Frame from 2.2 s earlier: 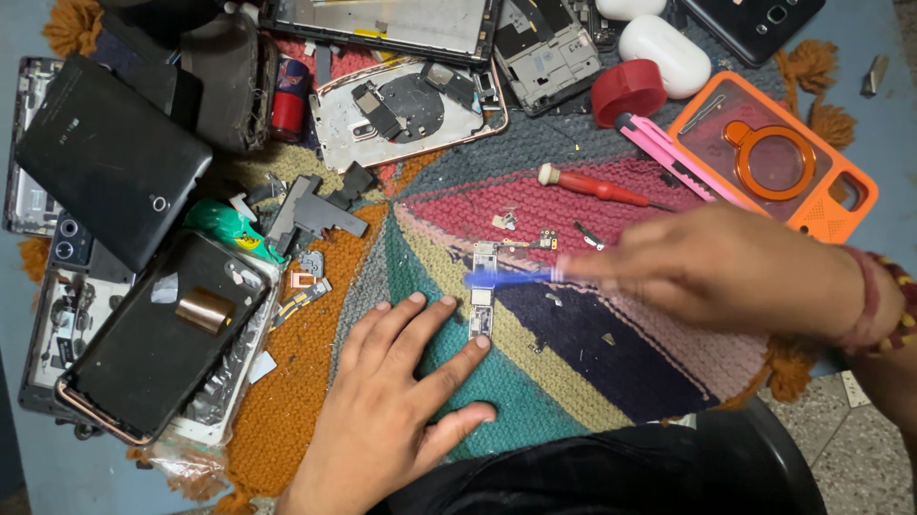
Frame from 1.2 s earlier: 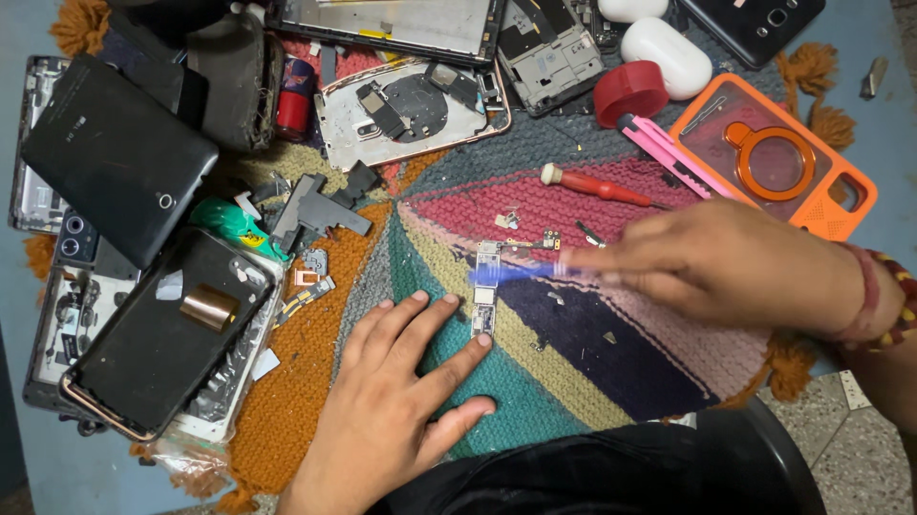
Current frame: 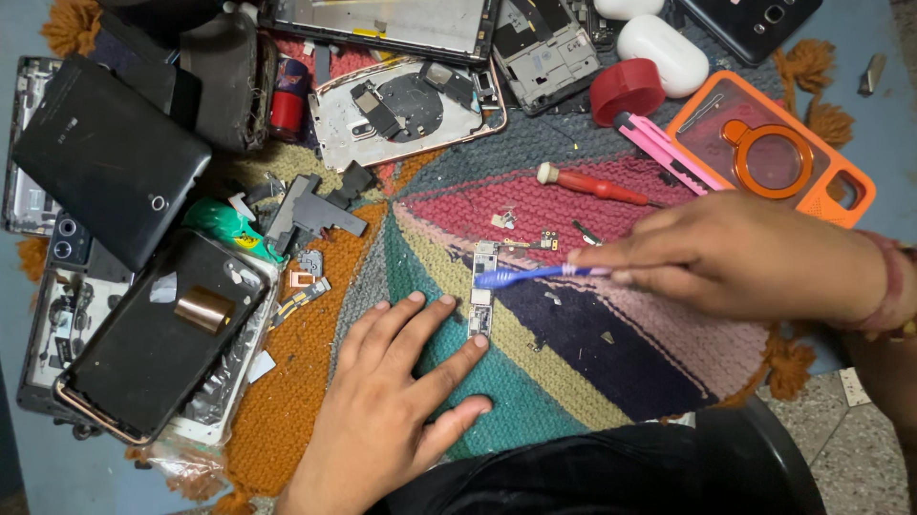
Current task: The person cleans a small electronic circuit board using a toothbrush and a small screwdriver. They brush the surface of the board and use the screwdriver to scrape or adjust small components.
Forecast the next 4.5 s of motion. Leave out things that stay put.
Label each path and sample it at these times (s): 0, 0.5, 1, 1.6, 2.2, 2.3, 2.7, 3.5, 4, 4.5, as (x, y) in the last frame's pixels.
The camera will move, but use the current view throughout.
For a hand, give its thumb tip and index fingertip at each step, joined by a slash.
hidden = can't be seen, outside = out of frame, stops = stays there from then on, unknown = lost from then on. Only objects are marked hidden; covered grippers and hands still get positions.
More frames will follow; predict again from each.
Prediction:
blue toothbrush: (565, 270) (548, 245) (551, 268) (553, 254) (562, 287) (565, 247) (556, 304) (551, 288) (554, 245) (547, 291)
small phone circuit board: (483, 289) (481, 290) (479, 286) (481, 284) (477, 274) (479, 262) stops
left hand: (485, 409)/(481, 344) (480, 409)/(485, 355) (488, 410)/(486, 343) (491, 415)/(490, 351) (493, 413)/(476, 337) (492, 411)/(471, 333) (490, 406)/(473, 327) stops
right hand: (631, 292)/(569, 265) (605, 280)/(557, 245) (611, 283)/(560, 260) (618, 281)/(564, 251) (626, 299)/(565, 273) (627, 289)/(568, 261) (628, 317)/(562, 297) (621, 298)/(558, 272) (626, 281)/(560, 259) (624, 289)/(554, 273)

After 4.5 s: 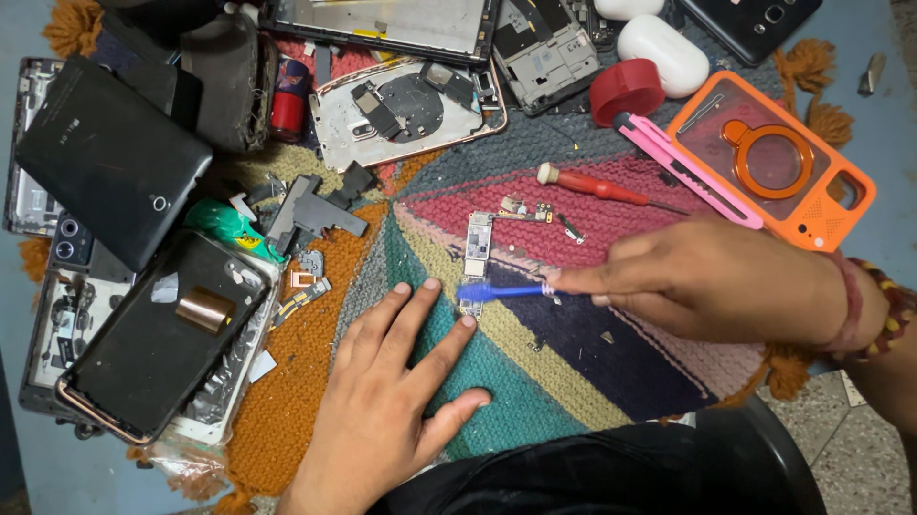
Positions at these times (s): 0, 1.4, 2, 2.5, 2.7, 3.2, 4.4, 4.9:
blue toothbrush: (546, 289) (539, 289) (542, 291) (538, 300) (539, 287) (537, 319) (549, 248) (554, 241)
right hand: (623, 287)/(552, 272) (609, 305)/(537, 282) (608, 314)/(545, 283) (610, 316)/(542, 294) (613, 311)/(544, 290) (605, 332)/(538, 316) (607, 286)/(555, 249) (621, 280)/(556, 248)

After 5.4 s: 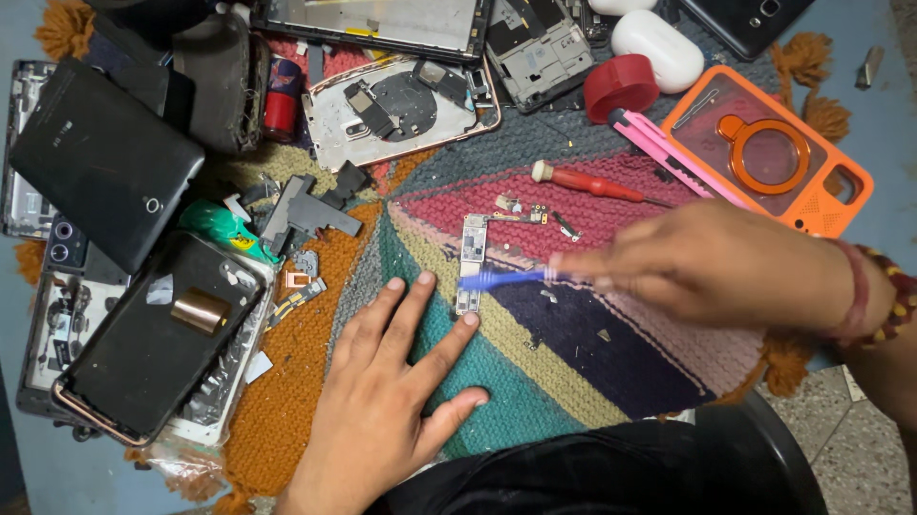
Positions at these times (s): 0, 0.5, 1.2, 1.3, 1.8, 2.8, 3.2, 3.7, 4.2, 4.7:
blue toothbrush: (547, 275) (545, 280) (545, 269) (549, 238) (550, 258) (551, 241) (542, 288) (547, 263) stops
left hand: (483, 399)/(471, 319) (483, 397)/(472, 320) (483, 397)/(471, 321) (483, 397)/(471, 321) (483, 398)/(471, 321) (482, 397)/(470, 321) (482, 399)/(470, 323) (480, 398)/(466, 323) outside (497, 501)/(496, 453)

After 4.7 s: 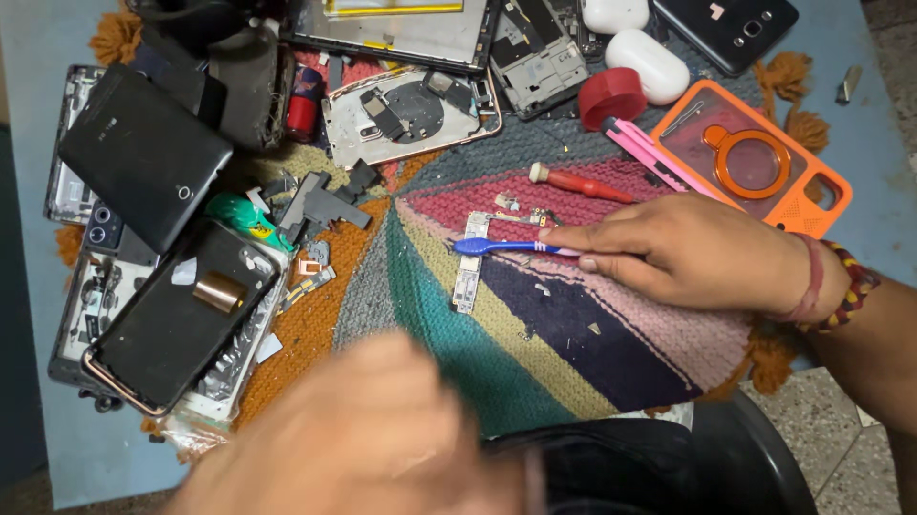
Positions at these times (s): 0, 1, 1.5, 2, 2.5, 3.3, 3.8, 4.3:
blue toothbrush: (537, 246) (549, 236) (549, 238) (540, 254) (542, 242) (542, 252) (536, 279) (535, 264)
left hand: (477, 458)/(479, 418) (407, 315)/(452, 291) (451, 334)/(476, 303) (466, 344)/(479, 305) (466, 343)/(480, 307) stops

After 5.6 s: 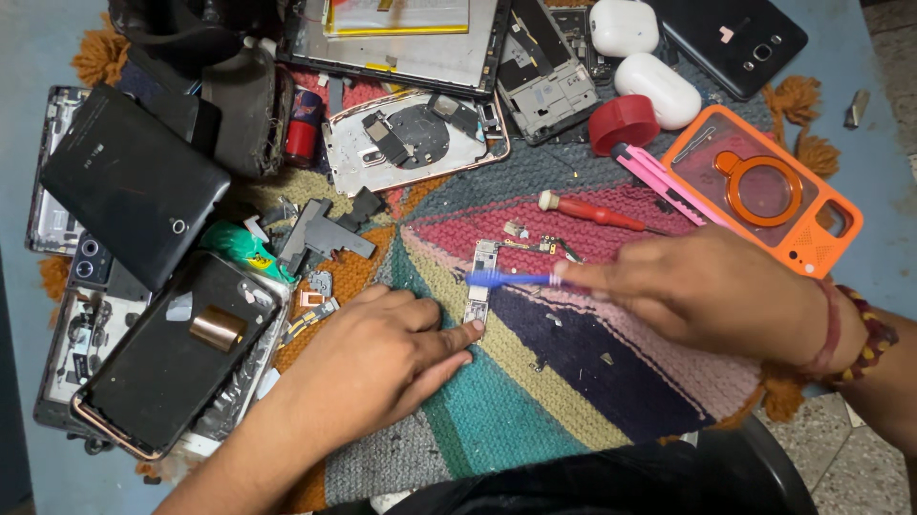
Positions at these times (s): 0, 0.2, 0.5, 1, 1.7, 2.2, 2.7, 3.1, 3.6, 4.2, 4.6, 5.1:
blue toothbrush: (552, 280) (547, 300) (547, 306) (549, 281) (547, 303) (547, 305) (553, 260) (547, 306) (552, 291) (554, 312) (560, 259) (558, 281)

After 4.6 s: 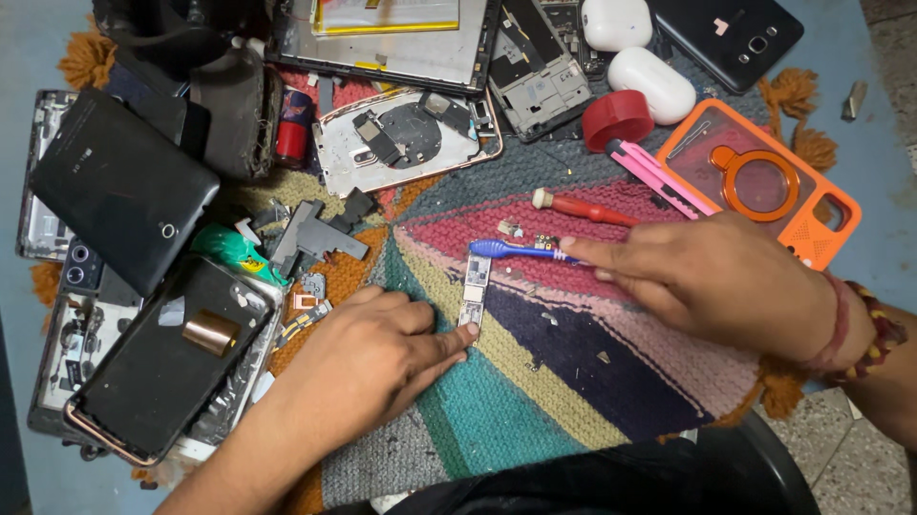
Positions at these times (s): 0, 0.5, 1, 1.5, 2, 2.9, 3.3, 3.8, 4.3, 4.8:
blue toothbrush: (556, 255) (554, 277) (551, 314) (555, 309) (556, 284) (553, 305) (562, 252) (557, 274) (555, 289) (553, 314)
right hand: (617, 297)/(553, 269) (619, 306)/(557, 273) (614, 318)/(553, 288) (616, 313)/(557, 284) (624, 309)/(558, 279) (611, 306)/(556, 281) (616, 296)/(557, 269) (616, 300)/(560, 272) (621, 300)/(561, 275) (618, 311)/(549, 290)

